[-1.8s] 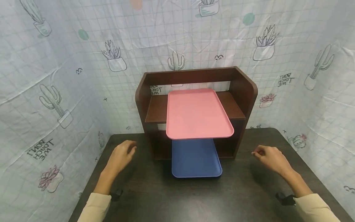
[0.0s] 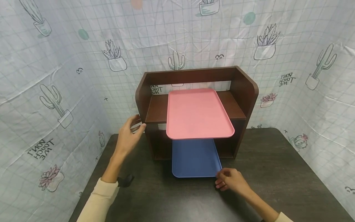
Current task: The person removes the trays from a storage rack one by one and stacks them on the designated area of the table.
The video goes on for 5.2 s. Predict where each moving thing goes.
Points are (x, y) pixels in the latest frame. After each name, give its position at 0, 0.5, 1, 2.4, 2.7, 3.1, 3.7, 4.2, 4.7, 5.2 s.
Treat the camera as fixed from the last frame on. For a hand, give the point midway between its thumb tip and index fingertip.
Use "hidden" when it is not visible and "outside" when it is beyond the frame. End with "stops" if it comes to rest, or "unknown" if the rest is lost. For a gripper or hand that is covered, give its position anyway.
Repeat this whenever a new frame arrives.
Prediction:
blue plastic tray: (195, 154) (195, 154) (195, 154) (200, 155) (202, 154) (203, 155) (205, 153) (202, 151) (200, 152) (199, 154)
right hand: (222, 176) (217, 180) (214, 179) (212, 173) (214, 171) (215, 170) (226, 168) (227, 163) (230, 161) (235, 158)

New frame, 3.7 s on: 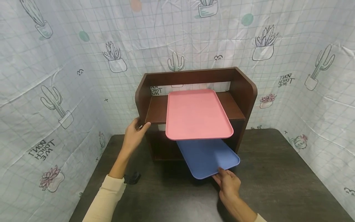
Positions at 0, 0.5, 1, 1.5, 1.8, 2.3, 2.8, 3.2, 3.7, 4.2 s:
blue plastic tray: (204, 153) (202, 152) (199, 152) (198, 154) (199, 156) (199, 160) (199, 169) (197, 178) (196, 187) (197, 193)
right hand: (226, 169) (227, 164) (229, 161) (234, 159) (237, 158) (241, 159) (241, 165) (237, 173) (236, 180) (235, 184)

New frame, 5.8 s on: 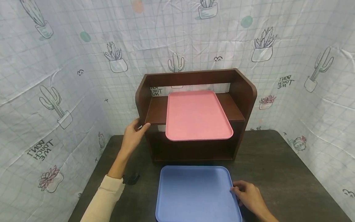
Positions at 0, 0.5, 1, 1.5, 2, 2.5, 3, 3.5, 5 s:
right hand: (237, 186) (237, 179) (229, 164) (220, 151) (213, 143) (208, 135) (208, 134) (216, 131) (225, 129)

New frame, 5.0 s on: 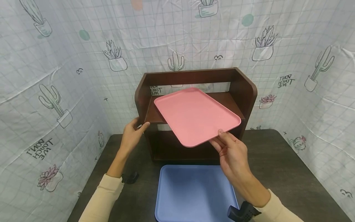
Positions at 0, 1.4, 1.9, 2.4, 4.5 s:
pink plastic tray: (197, 115) (200, 118) (198, 129) (198, 143) (200, 189)
right hand: (224, 129) (251, 123) (252, 128) (253, 137) (245, 179)

